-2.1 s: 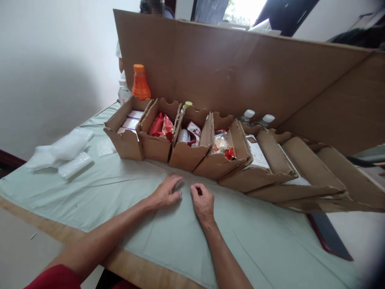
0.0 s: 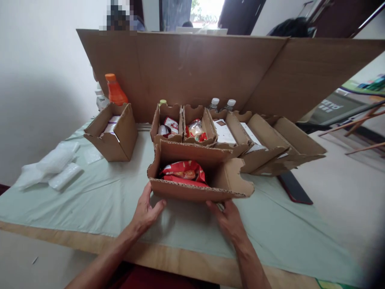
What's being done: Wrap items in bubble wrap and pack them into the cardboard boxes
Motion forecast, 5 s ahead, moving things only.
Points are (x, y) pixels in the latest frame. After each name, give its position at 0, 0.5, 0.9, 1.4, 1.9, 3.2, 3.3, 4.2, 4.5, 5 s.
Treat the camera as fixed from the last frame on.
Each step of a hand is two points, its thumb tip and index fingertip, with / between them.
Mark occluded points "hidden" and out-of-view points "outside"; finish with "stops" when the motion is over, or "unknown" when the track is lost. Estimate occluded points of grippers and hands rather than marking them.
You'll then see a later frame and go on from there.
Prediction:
cardboard box of red snack bags: (197, 173) (193, 161) (188, 164) stops
long bubble wrap strip: (57, 159) (57, 159) (57, 159) (54, 156) (62, 161) (218, 230) (231, 236) (202, 240) (186, 226) (184, 225)
left hand: (162, 198)/(159, 180) (162, 187)/(160, 171) (146, 219)/(154, 204) (45, 169)/(42, 159) (31, 149)/(37, 148) (149, 239)/(155, 239) (141, 232)/(148, 230) (154, 234)/(150, 236) (146, 208)/(146, 204) (169, 226)/(173, 206)
right hand: (208, 199)/(209, 198) (205, 189)/(207, 188) (204, 188)/(208, 186) unknown

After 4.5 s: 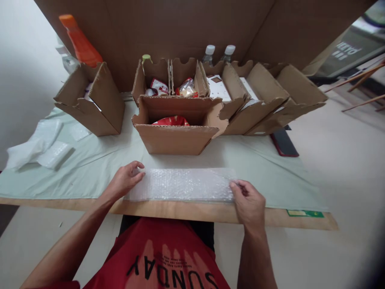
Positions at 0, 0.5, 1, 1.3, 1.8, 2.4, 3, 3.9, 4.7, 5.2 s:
long bubble wrap strip: (182, 185) (179, 184) (180, 183) (183, 183) (168, 190) (131, 180) (121, 168) stops
left hand: (143, 173)/(143, 170) (166, 185)/(168, 169) (147, 185)/(148, 169) (141, 178)/(139, 164) (118, 178)/(125, 171) (130, 180)/(138, 172) (127, 187)/(129, 178) (135, 195)/(140, 188) (127, 193)/(131, 188) (127, 188)/(130, 181)
right hand: (231, 183)/(230, 182) (190, 179)/(190, 165) (213, 183)/(221, 171) (229, 178)/(230, 168) (215, 186)/(215, 181) (161, 201)/(156, 200) (150, 177)/(153, 164) (149, 176)/(146, 169) (148, 185)/(142, 182) (147, 187)/(140, 184)

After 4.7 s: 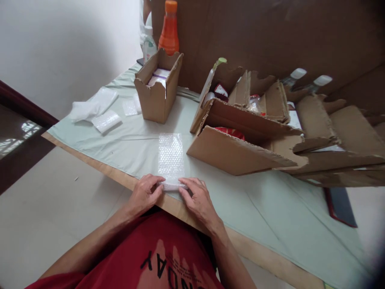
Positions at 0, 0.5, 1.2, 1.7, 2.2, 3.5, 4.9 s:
long bubble wrap strip: (171, 164) (171, 164) (171, 164) (172, 169) (171, 176) (181, 187) (257, 146)
left hand: (160, 184)/(164, 181) (161, 180)/(164, 174) (162, 176)/(165, 170) (164, 177)/(167, 172) (163, 180)/(166, 177) (181, 188)/(180, 180) (194, 174)/(195, 173)
right hand: (181, 186)/(176, 180) (179, 187)/(174, 182) (178, 184)/(174, 176) (181, 187)/(179, 176) (182, 184)/(180, 174) (190, 197)/(187, 189) (267, 143)/(264, 141)

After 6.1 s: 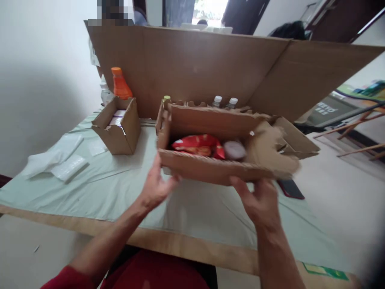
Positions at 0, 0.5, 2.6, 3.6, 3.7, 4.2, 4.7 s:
cardboard box of red snack bags: (220, 149) (218, 152) (136, 147) (144, 122) stops
long bubble wrap strip: (234, 150) (231, 155) (149, 169) hidden hidden hidden hidden
left hand: (177, 178)/(168, 155) (171, 180)/(161, 155) (126, 164)/(128, 162) (140, 154)/(139, 153) (145, 156)/(143, 153) (140, 154)/(139, 147) (106, 135)/(105, 139)
right hand: (226, 177)/(229, 178) (222, 184)/(227, 183) (156, 182)/(157, 181) (159, 172)/(157, 176) stops

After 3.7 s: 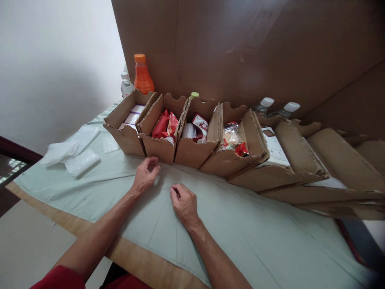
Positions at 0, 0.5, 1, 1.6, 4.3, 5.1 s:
cardboard box of white and purple packs: (130, 123) (130, 123) (131, 126) (130, 196) (197, 179) (197, 179)
short bubble wrap sheet: (82, 163) (82, 163) (82, 163) (82, 163) (179, 246) (278, 250)
left hand: (158, 165)/(157, 160) (152, 164)/(153, 155) (117, 138)/(116, 141) outside (168, 226)/(178, 235) (152, 213)/(155, 204)
right hand: (172, 188)/(168, 192) (172, 188)/(169, 191) (172, 188)/(169, 191) (176, 197)/(172, 195) (197, 258)/(191, 242) (300, 245)/(304, 237)

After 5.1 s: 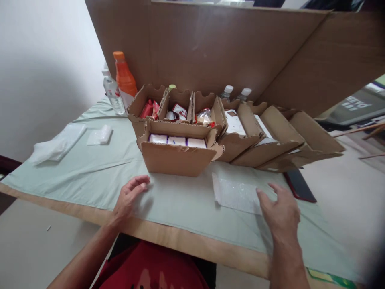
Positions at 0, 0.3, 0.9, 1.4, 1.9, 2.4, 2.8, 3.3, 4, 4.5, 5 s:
short bubble wrap sheet: (242, 195) (236, 194) (239, 195) (224, 195) (186, 198) (184, 196) (189, 197) (190, 197) (186, 188) (180, 203) (180, 201)
left hand: (146, 182)/(147, 177) (150, 165)/(147, 156) (156, 188)/(149, 175) (176, 196)/(175, 188) (161, 185)/(164, 177) (178, 209)/(181, 191) (181, 208)/(185, 193) (163, 194)/(167, 185) (152, 185)/(157, 184) (143, 207)/(154, 202) (169, 209)/(170, 191)
right hand: (254, 187)/(259, 183) (218, 177)/(220, 168) (213, 189)/(210, 186) (202, 195)/(198, 191) (193, 201)/(189, 197) (186, 199)/(183, 186) (205, 204)/(204, 193) (220, 198)/(216, 188) (217, 189)/(210, 185) (219, 222)/(207, 213) (191, 209)/(193, 193)

